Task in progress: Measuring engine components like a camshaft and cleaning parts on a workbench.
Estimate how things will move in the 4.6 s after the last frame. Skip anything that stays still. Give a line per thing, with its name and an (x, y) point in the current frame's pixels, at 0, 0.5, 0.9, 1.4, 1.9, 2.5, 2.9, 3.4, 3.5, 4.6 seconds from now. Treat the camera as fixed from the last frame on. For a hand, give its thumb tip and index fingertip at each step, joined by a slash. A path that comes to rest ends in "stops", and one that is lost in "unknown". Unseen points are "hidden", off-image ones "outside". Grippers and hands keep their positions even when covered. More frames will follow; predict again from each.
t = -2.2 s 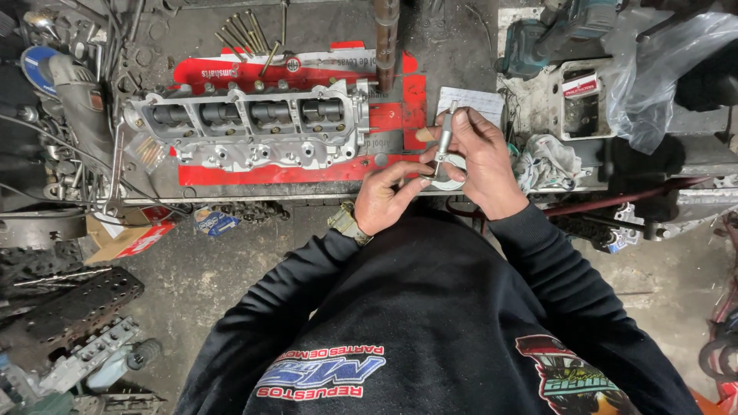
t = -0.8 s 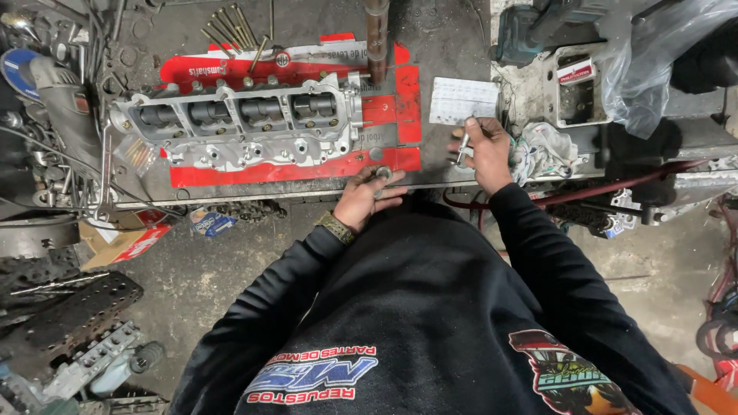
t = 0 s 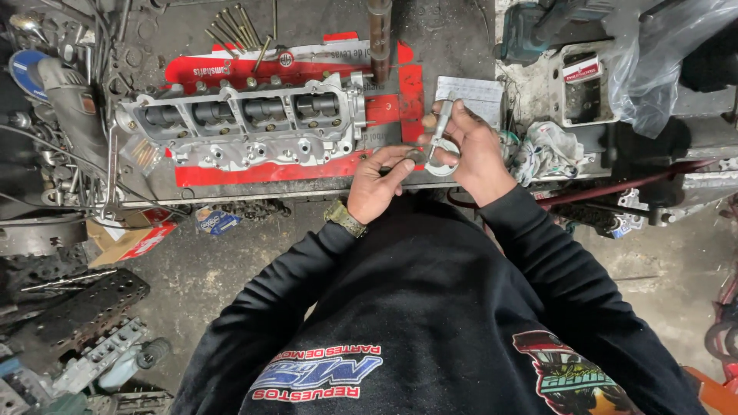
silver micrometer: (438, 141) (429, 143) (431, 141) (432, 143) (431, 142) (430, 143) (428, 144) (432, 144) (433, 144) (416, 154)
round metal valve shim: (419, 154) (418, 167) (419, 167) (420, 167) (420, 169) (420, 169) (419, 170) (420, 169) (420, 170) (280, 175)
left hand: (411, 164)/(413, 152) (412, 167)/(418, 159) (414, 167)/(419, 161) (413, 167)/(417, 164) (413, 167)/(418, 163) (411, 168)/(417, 164) (411, 169)/(415, 163) (412, 173)/(417, 156) (413, 174)/(418, 159) (281, 176)/(280, 175)
right hand: (462, 99)/(441, 107) (446, 99)/(428, 107) (455, 98)/(441, 108) (464, 90)/(441, 107) (458, 89)/(430, 106) (450, 93)/(428, 112) (446, 95)/(429, 117) (452, 97)/(437, 116) (455, 98)/(438, 117) (424, 111)/(412, 129)

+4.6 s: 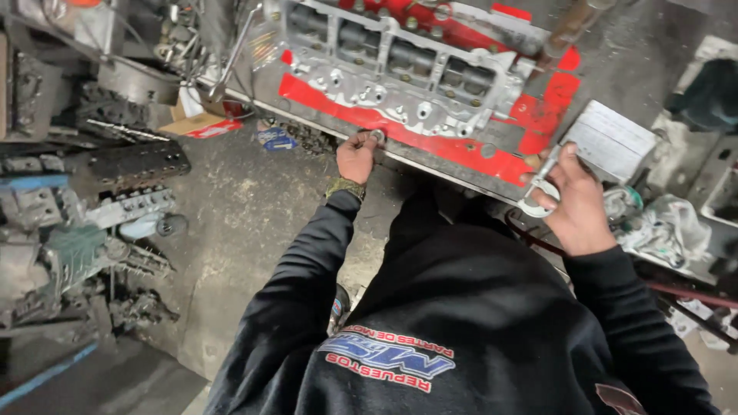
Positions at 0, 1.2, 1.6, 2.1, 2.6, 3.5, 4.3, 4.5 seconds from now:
silver micrometer: (539, 182) (566, 194) (591, 199) (602, 206) (593, 204) (527, 181) (516, 212) (516, 213)
round metal valve shim: (378, 137) (328, 112) stops
round metal valve shim: hidden (536, 190) (594, 221) (612, 238) (599, 232) (485, 192) (335, 115) (339, 117)
left hand: (376, 137)/(374, 136) (513, 189)/(522, 188) (545, 213)/(559, 205) (550, 222)/(566, 218) (548, 223)/(564, 208) (471, 187)/(478, 180) (338, 113)/(329, 114) (338, 116)/(329, 117)
right hand: (575, 145)/(548, 156) (623, 155)/(583, 162) (654, 162)/(607, 166) (661, 169)/(608, 170) (647, 168)/(607, 173) (562, 143)/(530, 155) (552, 174)/(522, 183) (548, 178)/(519, 186)

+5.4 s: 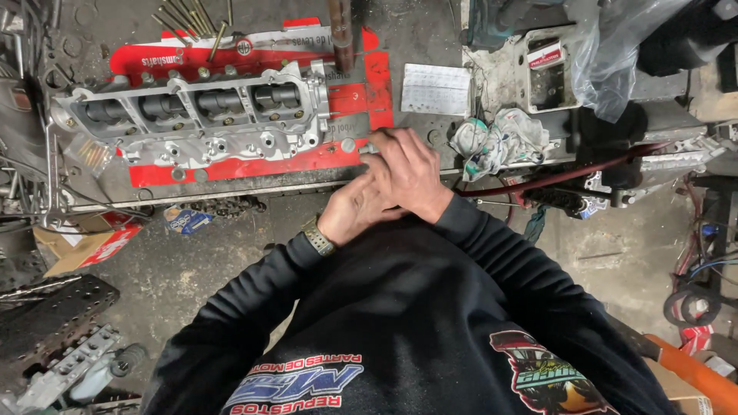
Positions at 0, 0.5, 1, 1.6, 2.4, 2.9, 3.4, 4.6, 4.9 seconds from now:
silver micrometer: (371, 150) (397, 160) (383, 181) (383, 179) (383, 178) (418, 164) (426, 165) (415, 166) (411, 163)
round metal valve shim: (347, 145) (347, 145) (354, 144) (356, 142) (364, 150) (393, 142) (411, 180) (407, 186) (403, 183)
left hand: (368, 172)/(398, 178) (365, 169)/(362, 164) (354, 153)/(360, 140) (355, 146)/(356, 140) (363, 146)/(365, 143) (390, 145)/(389, 137) (406, 183)/(407, 176) (401, 189)/(406, 183) (397, 185)/(401, 181)
right hand: (366, 154)/(370, 133) (392, 165)/(397, 151) (384, 190)/(388, 177) (384, 186)/(387, 175) (384, 184)/(386, 175) (416, 148)/(410, 150) (446, 132)/(425, 142) (433, 124)/(413, 140) (427, 123)/(407, 138)

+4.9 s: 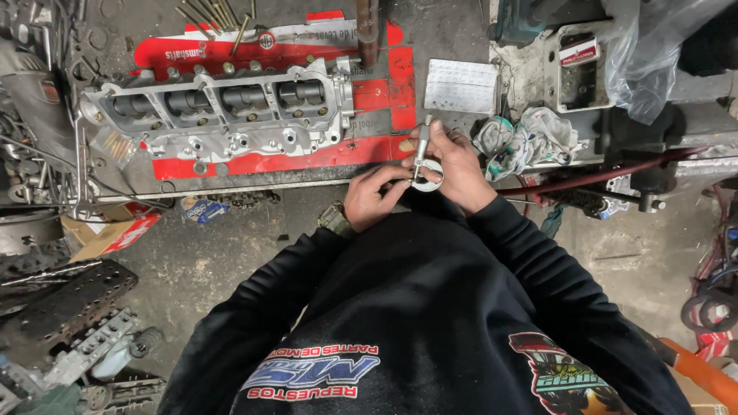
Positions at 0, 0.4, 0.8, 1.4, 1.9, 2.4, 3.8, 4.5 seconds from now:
silver micrometer: (421, 159) (416, 160) (406, 164) (394, 157) (392, 161) (406, 168) (513, 115) (526, 112)
round metal valve shim: (413, 180) (408, 180) (397, 183) (283, 174) (222, 164) (244, 167) stops
left hand: (406, 182)/(411, 177) (401, 181)/(404, 173) (393, 185)/(397, 179) (287, 177)/(286, 171) (241, 155)/(236, 160) (274, 153)/(297, 174) (388, 169)/(392, 166) (393, 173)/(395, 170)
right hand: (439, 118)/(418, 133) (434, 118)/(414, 133) (421, 121)/(407, 138) (398, 115)/(387, 131) (397, 119)/(390, 134) (411, 128)/(402, 142) (508, 122)/(522, 128) (515, 118)/(520, 120)

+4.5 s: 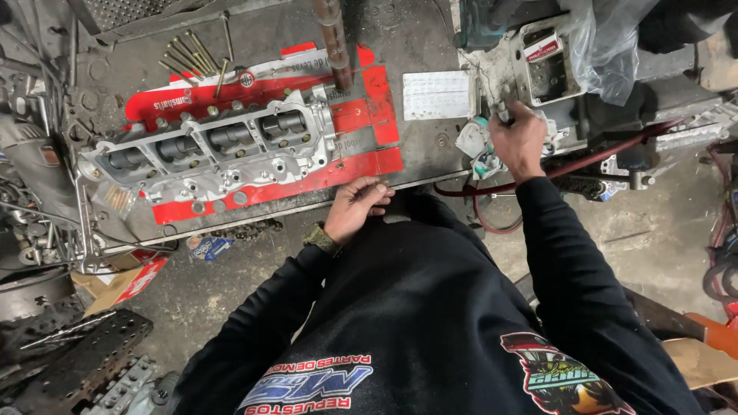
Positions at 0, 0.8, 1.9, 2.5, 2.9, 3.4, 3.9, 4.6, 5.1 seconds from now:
round metal valve shim: hidden hidden hidden hidden hidden hidden hidden (357, 137) (337, 88)
air blow gun with red hose: hidden (425, 178) (436, 167) (445, 168) (452, 166) (453, 166) (457, 167) (400, 171) (380, 137)
left hand: (382, 187)/(385, 184) (379, 171)/(370, 161) (395, 189)/(397, 185) (397, 186)/(397, 184) (391, 179)/(393, 178) (394, 179)/(395, 178) (394, 180)/(395, 179) (357, 132)/(363, 136) (335, 79)/(343, 88)
right hand: (493, 120)/(498, 121) (416, 187)/(427, 192) (428, 155)/(430, 159) (439, 153)/(441, 161) (448, 150)/(448, 157) (448, 150)/(448, 158) (454, 148)/(456, 153) (389, 181)/(391, 178) (371, 132)/(369, 124)

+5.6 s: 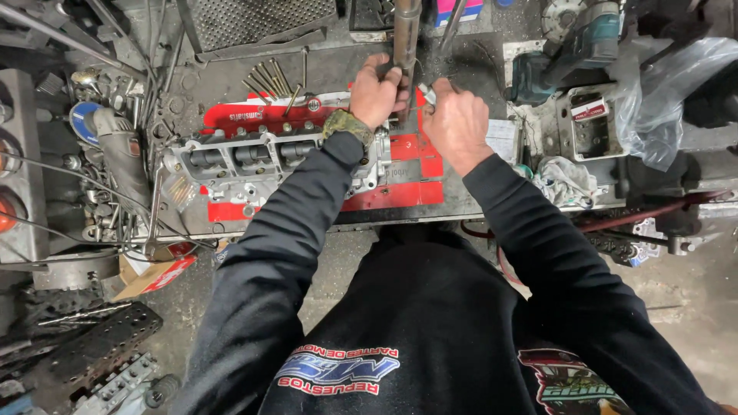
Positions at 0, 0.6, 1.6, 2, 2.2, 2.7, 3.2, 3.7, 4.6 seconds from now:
round metal valve shim: (407, 97) (402, 69) (408, 69) (408, 71) (407, 70) (403, 68) (405, 73) (406, 77) (407, 70)
air blow gun with red hose: (428, 96) (414, 89) (423, 85) (414, 83) (410, 92) (434, 78) (442, 78) (444, 76) (445, 88)
left hand: (395, 73)/(391, 59) (400, 59)/(400, 58) (404, 67)/(402, 60) (406, 73)/(402, 63) (405, 70)/(401, 60) (400, 58)/(400, 59) (400, 70)/(401, 63) (398, 89)/(405, 74) (402, 65)/(402, 67)
right hand: (436, 110)/(441, 97) (419, 100)/(421, 94) (427, 102)/(431, 94) (406, 97)/(413, 84) (397, 107)/(409, 77) (437, 89)/(433, 81) (447, 86)/(441, 83) (447, 86)/(444, 81) (450, 100)/(452, 89)

